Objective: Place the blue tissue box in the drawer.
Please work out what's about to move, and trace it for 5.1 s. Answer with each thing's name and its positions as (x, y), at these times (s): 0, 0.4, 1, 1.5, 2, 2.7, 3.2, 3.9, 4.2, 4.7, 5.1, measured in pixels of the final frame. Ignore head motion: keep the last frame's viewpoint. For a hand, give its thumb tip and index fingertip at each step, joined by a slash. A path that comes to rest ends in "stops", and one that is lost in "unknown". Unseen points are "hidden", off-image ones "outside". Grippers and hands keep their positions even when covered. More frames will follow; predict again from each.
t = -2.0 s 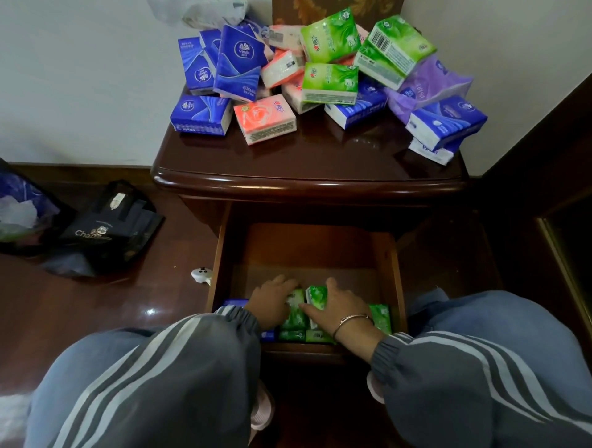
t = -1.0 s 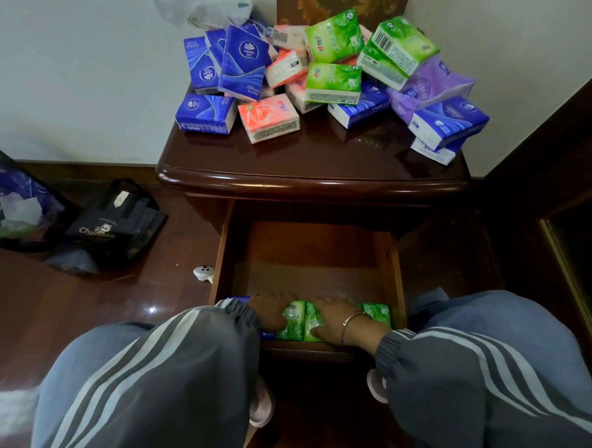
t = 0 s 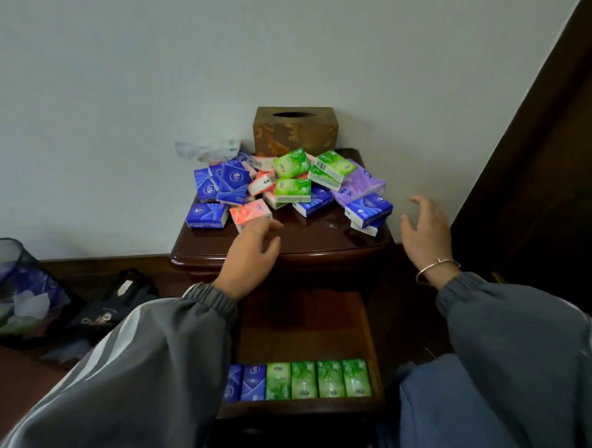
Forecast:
pair of blue tissue packs: (368, 213) (368, 213) (377, 215) (357, 223) (231, 239) (237, 241) (235, 243) (230, 339) (244, 335) (258, 343) (255, 345)
pair of green tissue packs: (330, 170) (330, 170) (330, 170) (330, 170) (330, 170) (327, 172) (356, 158) (329, 341) (326, 345) (327, 339) (323, 340)
left hand: (278, 239)/(282, 227) (387, 210)/(356, 181) (378, 226)/(372, 191) (357, 239)/(344, 205) (238, 258)/(216, 234) (245, 255)/(222, 235) (241, 259)/(218, 232) (245, 349)/(220, 321) (256, 346)/(240, 317) (269, 344)/(250, 331) (253, 327)/(236, 324)
right hand: (405, 217)/(413, 201) (383, 235)/(380, 233) (388, 235)/(385, 229) (388, 236)/(387, 233) (392, 234)/(400, 223) (318, 185)/(336, 163) (340, 170)/(369, 153) (316, 348)/(334, 331) (312, 350)/(332, 336) (313, 339)/(332, 326) (310, 339)/(328, 326)

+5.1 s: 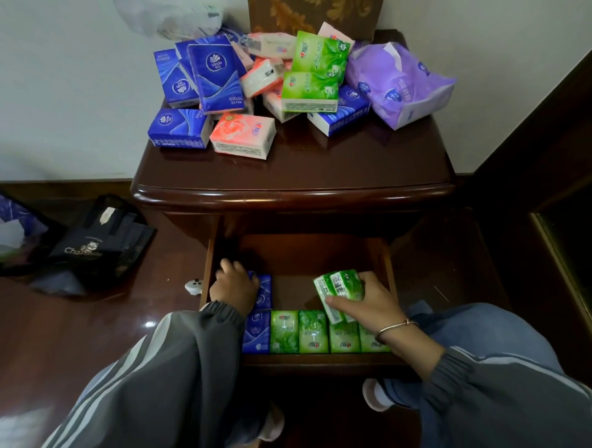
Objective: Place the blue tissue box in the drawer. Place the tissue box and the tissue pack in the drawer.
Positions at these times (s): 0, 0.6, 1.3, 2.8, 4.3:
pair of green tissue packs: (339, 294) (339, 293) (342, 295) (299, 291) (300, 290)
left hand: (254, 272)/(233, 267) (245, 287)/(249, 269) (268, 294)/(271, 268) (214, 287)/(205, 266) (237, 148)/(233, 108)
right hand: (325, 296)/(347, 279) (326, 298)/(346, 281) (327, 299)/(350, 285) (312, 296)/(319, 272) (392, 146)/(419, 124)

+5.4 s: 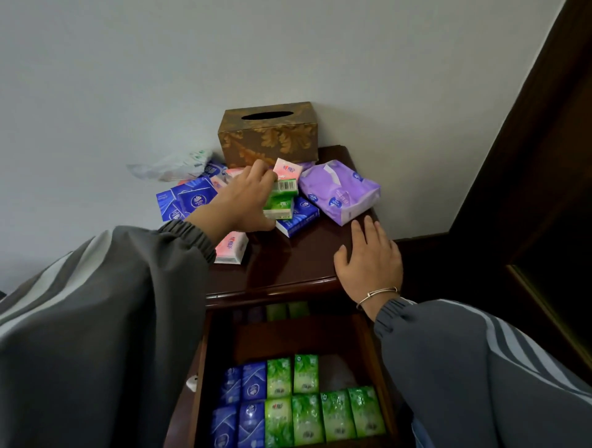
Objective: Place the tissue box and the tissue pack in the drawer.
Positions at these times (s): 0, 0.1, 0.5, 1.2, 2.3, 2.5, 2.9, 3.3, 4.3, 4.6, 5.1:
pair of green tissue packs: (280, 197) (281, 197) (283, 196) (140, 269) (148, 270) (147, 271) (157, 347) (246, 374) (293, 358) (291, 370) (304, 371)
blue tissue pack: (199, 199) (199, 199) (199, 199) (199, 199) (200, 208) (174, 178) (323, 310) (370, 356) (383, 354) (374, 357) (369, 357)
blue tissue pack: (182, 191) (182, 191) (182, 191) (182, 191) (190, 204) (164, 169) (303, 284) (358, 333) (370, 336) (361, 338) (357, 337)
left hand: (275, 222)/(273, 177) (276, 219)/(273, 180) (273, 209)/(276, 175) (148, 265)/(153, 256) (154, 269)/(154, 256) (152, 268)/(154, 256) (172, 350)/(174, 333) (253, 374)/(243, 363) (281, 352)/(281, 337) (276, 368)/(279, 352) (312, 349)/(311, 343)
right hand: (345, 250)/(358, 223) (344, 249)/(358, 224) (346, 250)/(357, 224) (352, 242)/(359, 226) (206, 222)/(191, 190) (179, 200)/(170, 157) (314, 327)/(311, 282) (356, 357)/(361, 339) (366, 351)/(378, 338) (357, 356)/(368, 342) (354, 355)/(365, 341)

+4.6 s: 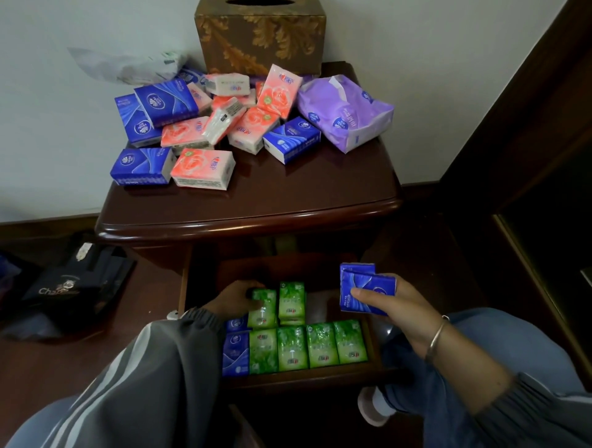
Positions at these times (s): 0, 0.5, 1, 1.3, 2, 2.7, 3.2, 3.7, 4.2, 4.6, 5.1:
pair of green tissue packs: (277, 305) (290, 306) (278, 308) stops
blue tissue pack: (370, 293) (366, 292) (362, 293) (355, 296) (303, 321) (320, 316) (288, 311) (233, 291) (245, 291) (241, 312) (235, 314)
blue tissue pack: (356, 274) (352, 273) (348, 274) (342, 277) (262, 324) (216, 313) (212, 317) stops
left hand: (262, 303)/(264, 288) (299, 286)/(298, 281) (262, 283)/(260, 270) (258, 305)/(249, 299) (253, 312)/(254, 303) (213, 300)/(233, 277) (208, 310)/(221, 277) (187, 311)/(187, 308) (186, 310)/(185, 307) (185, 310)/(186, 309) (174, 294)/(175, 292)
right hand: (352, 291)/(363, 279) (348, 291)/(361, 277) (345, 291)/(358, 277) (337, 294)/(351, 282) (300, 313)/(303, 315) (315, 308)/(319, 306) (286, 314)/(287, 296) (229, 285)/(239, 288) (240, 286)/(247, 286) (235, 304)/(238, 290) (252, 307)/(245, 298)

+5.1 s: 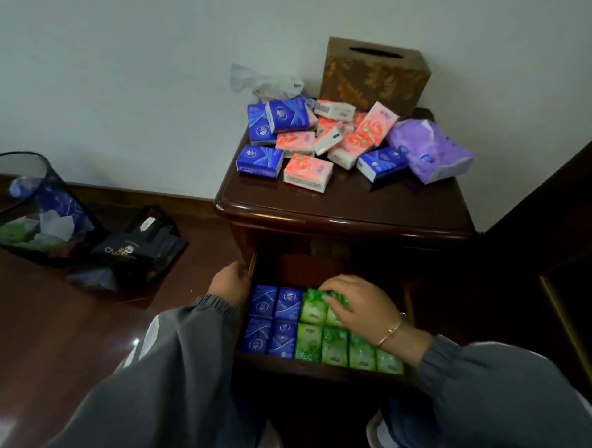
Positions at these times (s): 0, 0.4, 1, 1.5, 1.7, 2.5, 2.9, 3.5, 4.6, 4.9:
pair of blue tissue packs: (278, 118) (278, 118) (278, 118) (278, 118) (277, 114) (275, 96) (213, 141) (238, 171) (190, 215) (199, 221)
blue tissue pack: (382, 163) (382, 163) (382, 163) (382, 163) (382, 163) (382, 163) (382, 163) (389, 158) (255, 161) (248, 162)
blue tissue pack: (260, 161) (260, 161) (260, 161) (260, 161) (260, 161) (260, 161) (260, 161) (260, 161) (260, 161) (244, 170)
left hand: (248, 271)/(246, 270) (256, 194)/(266, 183) (324, 191)/(313, 147) (299, 116)/(272, 100) (292, 109)/(239, 105) (286, 95)/(257, 91) (207, 128)/(205, 136) (234, 156)/(225, 175) (180, 206)/(185, 211) (189, 212)/(193, 216)
right hand: (325, 294)/(317, 286) (487, 208)/(509, 195) (443, 200)/(466, 195) (444, 205)/(467, 194) (445, 206)/(468, 193) (446, 207)/(467, 192) (443, 202)/(465, 188) (374, 161)/(401, 150) (256, 188)/(256, 146) (250, 190)/(249, 143)

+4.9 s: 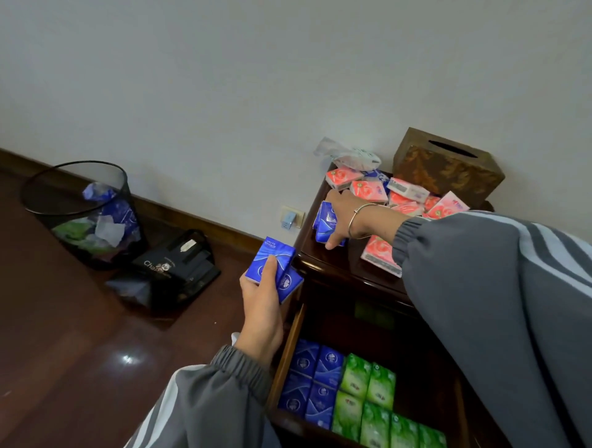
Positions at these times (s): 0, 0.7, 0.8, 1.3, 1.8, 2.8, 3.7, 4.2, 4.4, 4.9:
pair of blue tissue packs: (274, 268) (299, 329) (326, 356) (325, 355) (339, 354) (342, 355) (337, 357) (341, 358) (355, 365) (406, 383)
blue tissue pack: (327, 222) (469, 331) (479, 387) (421, 374) (421, 373) (418, 402) (418, 399) (418, 397) (425, 401) (451, 417)
blue tissue pack: (320, 227) (441, 327) (456, 386) (412, 394) (401, 400) stops
left hand: (272, 259)/(268, 261) (299, 318)/(295, 319) (325, 343)/(326, 345) (327, 343)/(322, 342) (341, 341)/(340, 345) (348, 342)/(340, 346) (345, 345)/(335, 345) (348, 345)/(336, 347) (364, 356)/(351, 354) (397, 361)/(403, 375)
right hand: (326, 248)/(330, 204) (439, 361)/(469, 328) (456, 420)/(480, 387) (402, 384)/(435, 375) (424, 368)/(437, 370) (425, 393)/(409, 371) (413, 393)/(411, 389) (419, 414)/(415, 404) (401, 371)/(398, 382) (418, 370)/(418, 362)

